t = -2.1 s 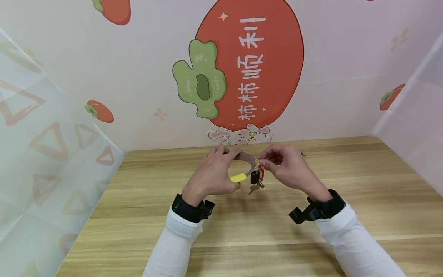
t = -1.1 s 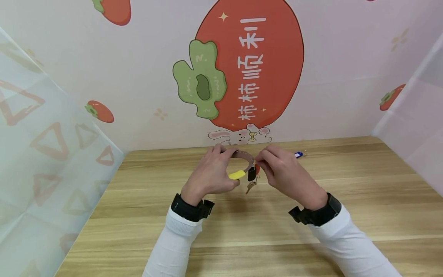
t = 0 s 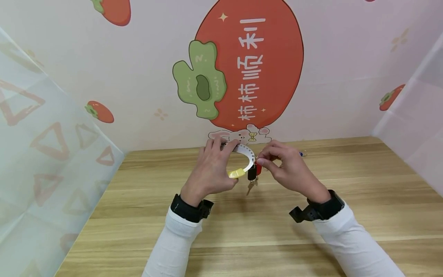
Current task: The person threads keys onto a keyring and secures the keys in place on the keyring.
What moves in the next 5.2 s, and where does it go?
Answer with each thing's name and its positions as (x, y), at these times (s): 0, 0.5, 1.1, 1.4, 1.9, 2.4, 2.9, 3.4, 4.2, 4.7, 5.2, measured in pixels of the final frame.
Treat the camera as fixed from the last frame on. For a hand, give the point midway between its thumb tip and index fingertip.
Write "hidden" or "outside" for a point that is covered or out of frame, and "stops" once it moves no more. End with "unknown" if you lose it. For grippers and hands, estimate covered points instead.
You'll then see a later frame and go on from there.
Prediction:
left hand: (233, 161) (237, 160) (237, 158) (238, 162) (235, 163) (238, 170) stops

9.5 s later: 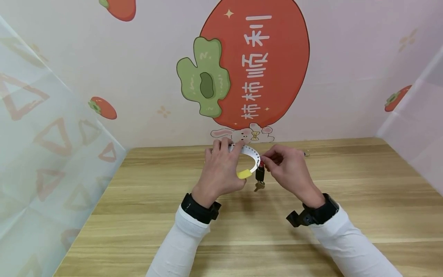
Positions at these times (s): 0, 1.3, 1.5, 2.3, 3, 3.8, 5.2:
right hand: (259, 159) (261, 162) (260, 158) (261, 161) (259, 162) (269, 167) (270, 167)

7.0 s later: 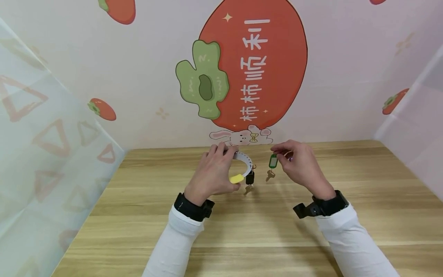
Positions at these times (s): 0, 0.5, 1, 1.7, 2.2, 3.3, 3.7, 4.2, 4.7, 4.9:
key with green tag: (273, 162) (267, 161) (270, 164) (268, 166) (265, 169) (257, 176) (258, 176) (259, 176) (256, 175) (254, 174)
right hand: (273, 153) (270, 153) (269, 153) (267, 153) (263, 156) (255, 165) stops

